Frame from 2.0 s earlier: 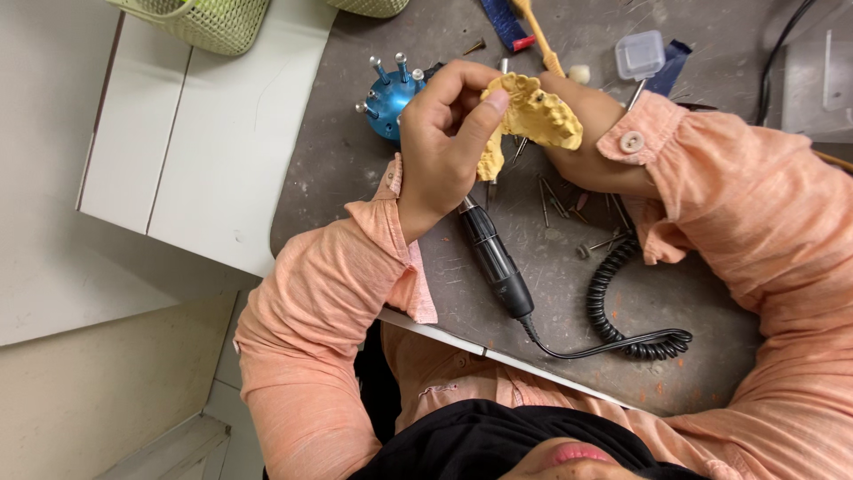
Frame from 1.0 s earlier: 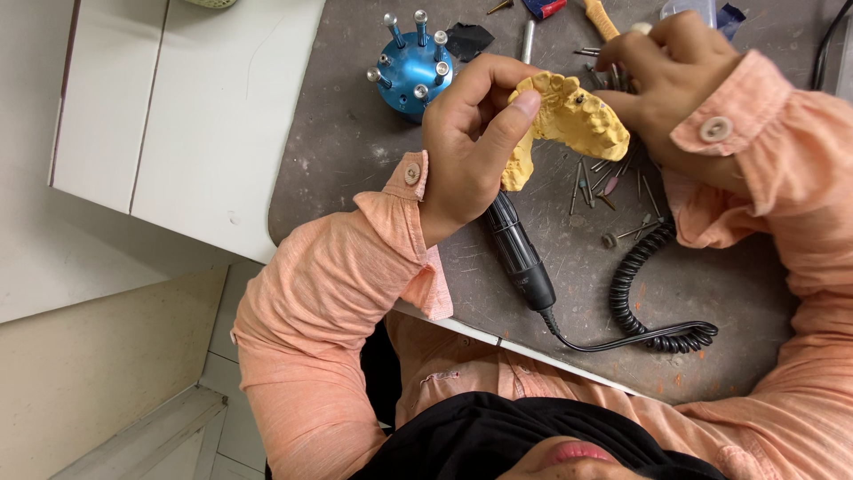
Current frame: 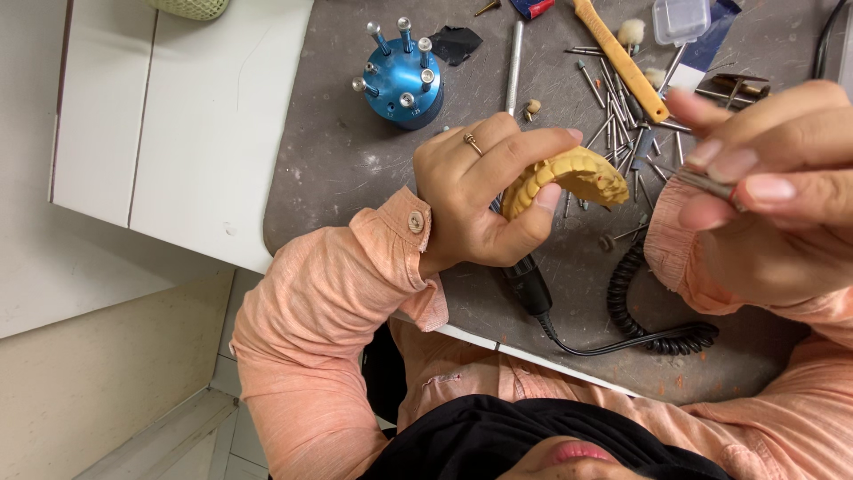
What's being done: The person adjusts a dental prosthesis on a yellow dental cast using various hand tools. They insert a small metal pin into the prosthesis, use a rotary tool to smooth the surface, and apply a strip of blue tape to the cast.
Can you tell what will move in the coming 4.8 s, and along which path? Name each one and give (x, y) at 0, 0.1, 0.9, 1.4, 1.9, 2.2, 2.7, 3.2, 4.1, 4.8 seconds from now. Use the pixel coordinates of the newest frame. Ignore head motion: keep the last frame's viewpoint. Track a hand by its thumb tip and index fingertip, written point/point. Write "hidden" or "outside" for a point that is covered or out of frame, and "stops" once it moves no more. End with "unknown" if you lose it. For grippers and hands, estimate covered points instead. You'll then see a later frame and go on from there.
yellow dental cast: (565, 179) (564, 178) (566, 176) (565, 177) (560, 176) (558, 171) (551, 160) (546, 150) (535, 112) (530, 111)
small metal screwdriver: (698, 183) (694, 203) (643, 196) (645, 195) (638, 193) (630, 168) (627, 133) (619, 110) (641, 47) (623, 106)
left hand: (545, 180)/(564, 130) (547, 181)/(565, 131) (549, 178)/(567, 129) (549, 180)/(565, 133) (546, 177)/(559, 128) (546, 170)/(557, 126) (540, 149)/(550, 120) (539, 132)/(541, 116) (488, 92)/(514, 84) (485, 94)/(511, 83)
right hand: (673, 209)/(736, 193) (668, 228)/(726, 213) (647, 219)/(698, 212) (657, 220)/(701, 214) (653, 212)/(684, 195) (647, 188)/(682, 168) (649, 143)/(704, 100) (649, 119)/(697, 86) (623, 62)/(635, 34) (599, 101)/(592, 87)

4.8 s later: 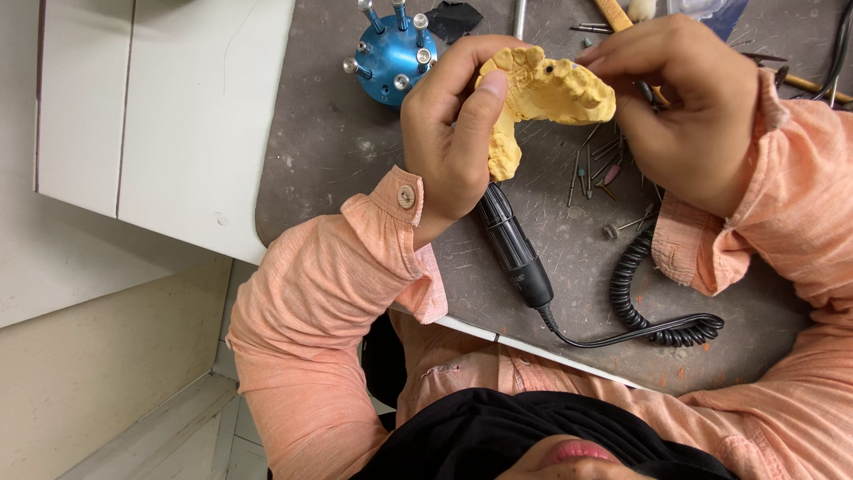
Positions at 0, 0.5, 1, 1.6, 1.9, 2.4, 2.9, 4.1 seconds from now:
yellow dental cast: (541, 96) (542, 99) (555, 109) (560, 117) (562, 112) (564, 126) (562, 128) (572, 135)
small metal screwdriver: (644, 89) (611, 67) (581, 48) hidden hidden hidden hidden hidden
small metal abutment pin: hidden hidden hidden hidden hidden (629, 61) (616, 86) (602, 115)
left hand: (491, 77)/(520, 64) (493, 81)/(520, 66) (508, 89)/(532, 71) (521, 95)/(541, 81) (523, 91)/(546, 74) (542, 104)/(552, 85) (543, 104)/(553, 85) (554, 116)/(558, 96)
right hand: (616, 83)/(610, 69) (589, 120)/(560, 99) (550, 105)/(551, 82) (589, 30)/(601, 15) (623, 46)/(637, 32) (669, 50)/(641, 55) (647, 87)/(632, 66) (634, 125)/(628, 117)

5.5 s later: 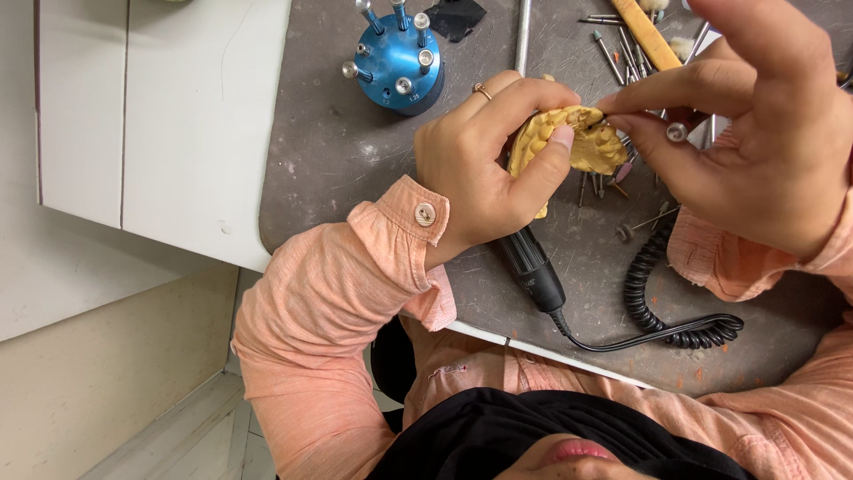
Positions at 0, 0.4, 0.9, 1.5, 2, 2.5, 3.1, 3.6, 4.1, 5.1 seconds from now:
yellow dental cast: (569, 144) (567, 143) (568, 143) (563, 131) (560, 127) (572, 159) (577, 144) (548, 171) (564, 167) (552, 172)
small metal screwdriver: (677, 132) (684, 112) (695, 111) hidden hidden (645, 138) (681, 131) (667, 123) (654, 115) hidden
small tooth-coloured dental crown: hidden hidden hidden hidden hidden (542, 85) (542, 85) (542, 85) (542, 85) (591, 132)
small metal abutment pin: (597, 121) (597, 121) (600, 119) (585, 107) (580, 106) (570, 138) (600, 114) (561, 143) (565, 145) (558, 157)
black corded rotary handpiece: (522, 251) (522, 251) (522, 251) (522, 251) (522, 251) (522, 251) (492, 215) (483, 190) (484, 258) (484, 258)
left hand: (561, 128)/(562, 110) (559, 127)/(560, 107) (556, 126)/(558, 107) (546, 113)/(549, 99) (547, 112)/(548, 94) (552, 154)/(549, 131) (537, 333)/(550, 303) (544, 289)/(536, 268) (555, 185)/(537, 155) (553, 168)/(551, 145)
right hand: (642, 125)/outside (633, 115)/outside (642, 109)/outside (608, 155)/(612, 97) (595, 147)/(596, 100) (611, 168)/(629, 93) (634, 146)/(636, 109) (594, 171)/(589, 140) (621, 141)/(612, 112) (608, 149)/(597, 117)

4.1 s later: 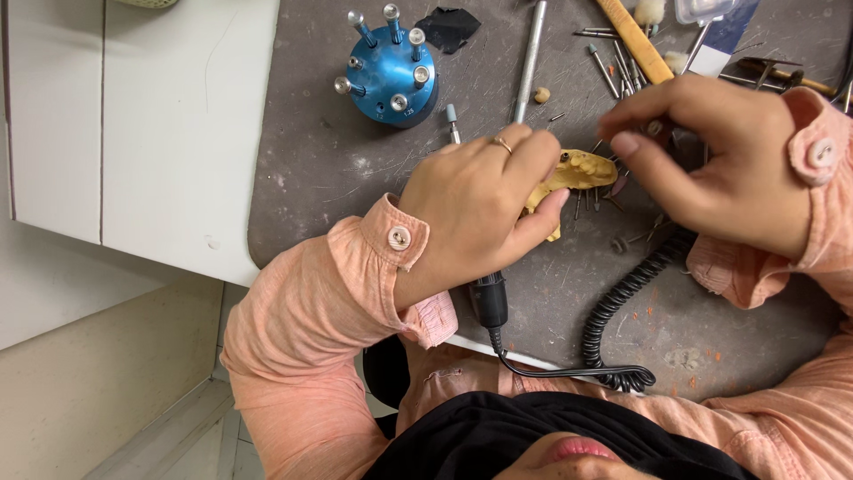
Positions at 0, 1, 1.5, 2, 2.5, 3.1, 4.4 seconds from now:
yellow dental cast: (562, 179) (550, 183) (550, 180) (548, 181) (545, 184) (546, 191) (566, 198)
small tooth-coloured dental crown: (541, 95) (590, 144) (585, 158) (585, 157) (575, 170) (564, 177) (566, 178)
left hand: (554, 197)/(536, 167) (551, 180)/(550, 156) (548, 176)/(548, 160) (533, 185)/(546, 145) (536, 185)/(549, 146) (544, 186)/(548, 156) (545, 185)/(560, 157)
right hand: (619, 153)/(611, 124) (607, 161)/(596, 129) (593, 176)/(590, 144) (595, 178)/(591, 146) (584, 191)/(584, 160) (590, 189)/(579, 165) (606, 185)/(586, 161)

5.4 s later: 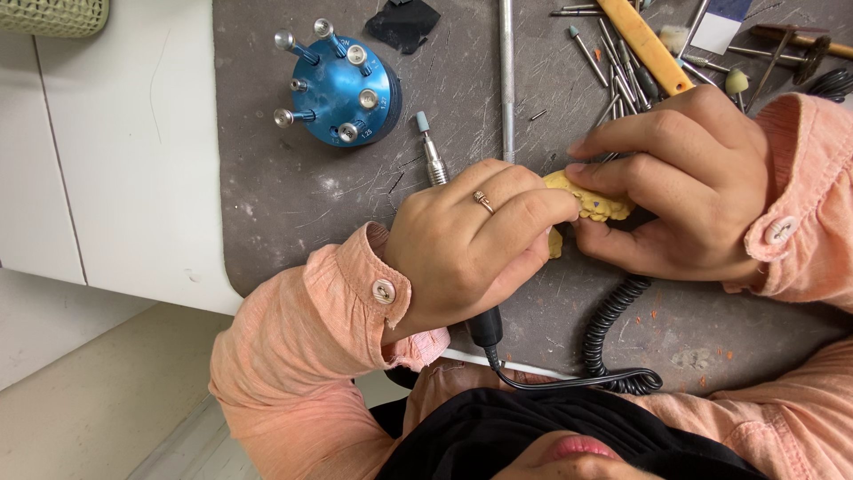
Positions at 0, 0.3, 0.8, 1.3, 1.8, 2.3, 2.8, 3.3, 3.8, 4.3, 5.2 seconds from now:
yellow dental cast: (580, 204) (569, 215) (608, 246) (605, 243) (609, 249) (615, 252) (626, 265) (586, 243) (566, 224) (562, 222) (559, 225)
small metal screwdriver: hidden hidden (713, 229) (727, 251) (733, 265) (733, 272) (731, 271) hidden hidden hidden hidden
small tooth-coloured dental crown: (572, 215) (577, 223) hidden hidden hidden hidden hidden (603, 254) (583, 214) stops
left hand: (541, 232)/(568, 199) (561, 256)/(567, 164) (580, 276)/(612, 248) (574, 279)/(589, 292) (578, 281)/(592, 302) (583, 286)/(620, 298) (597, 271)/(644, 230) (573, 280)/(591, 187) (557, 242)/(565, 181) stops
right hand: (583, 197)/(586, 169) (576, 217)/(586, 180) (613, 252)/(598, 254) (611, 253)/(603, 285) (615, 247)/(610, 291) (618, 273)/(620, 290) (612, 251)/(615, 289) (600, 252)/(604, 211) (594, 216)/(599, 185) (591, 212)/(594, 189) (591, 215)/(594, 197)

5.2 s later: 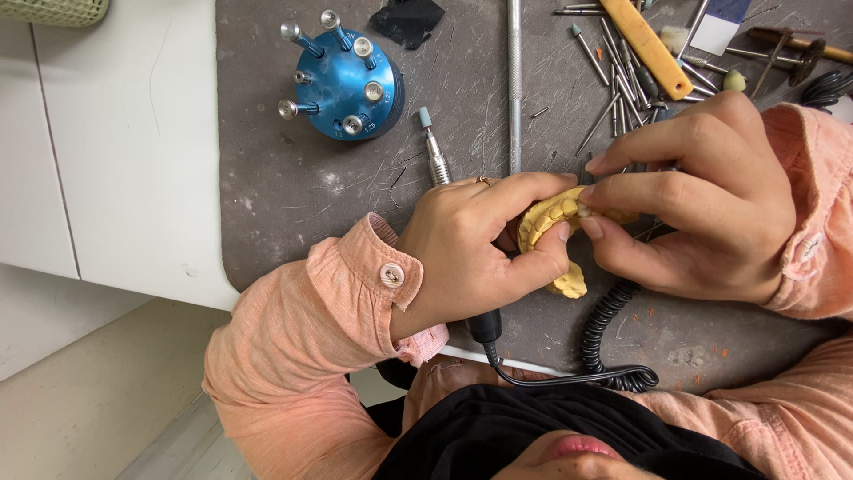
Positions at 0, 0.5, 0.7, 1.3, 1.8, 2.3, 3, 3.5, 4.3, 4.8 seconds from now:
yellow dental cast: (562, 224) (562, 224) (560, 225) (551, 210) (538, 197) (507, 147) (520, 154) (560, 255) (564, 275) (562, 274)
small metal screwdriver: hidden hidden hidden (675, 85) (624, 126) (679, 64) (694, 42) (704, 27) (738, 191) (728, 274)
small tooth-coloured dental crown: (584, 211) (585, 212) (586, 207) (577, 134) (556, 155) (536, 174) (536, 174) (536, 174) hidden hidden
small metal abutment pin: hidden hidden hidden (561, 186) (542, 170) (495, 118) (516, 127) (565, 241) hidden hidden
left hand: (565, 238)/(569, 178) (563, 239)/(568, 181) (565, 237)/(566, 181) (539, 220)/(549, 165) (524, 203)/(533, 147) (478, 160)/(482, 104) (498, 164)/(510, 105) (542, 253)/(550, 226) (582, 257)/(593, 239) (581, 253)/(595, 238)
right hand: (594, 215)/(597, 195) (595, 213)/(598, 192) (595, 212)/(601, 187) (596, 150)/(595, 121) (572, 179)/(570, 151) (683, 52)/(632, 26) (611, 87)/(601, 66) (652, 95)/(649, 76) (673, 227)/(706, 180) (726, 264)/(761, 274)

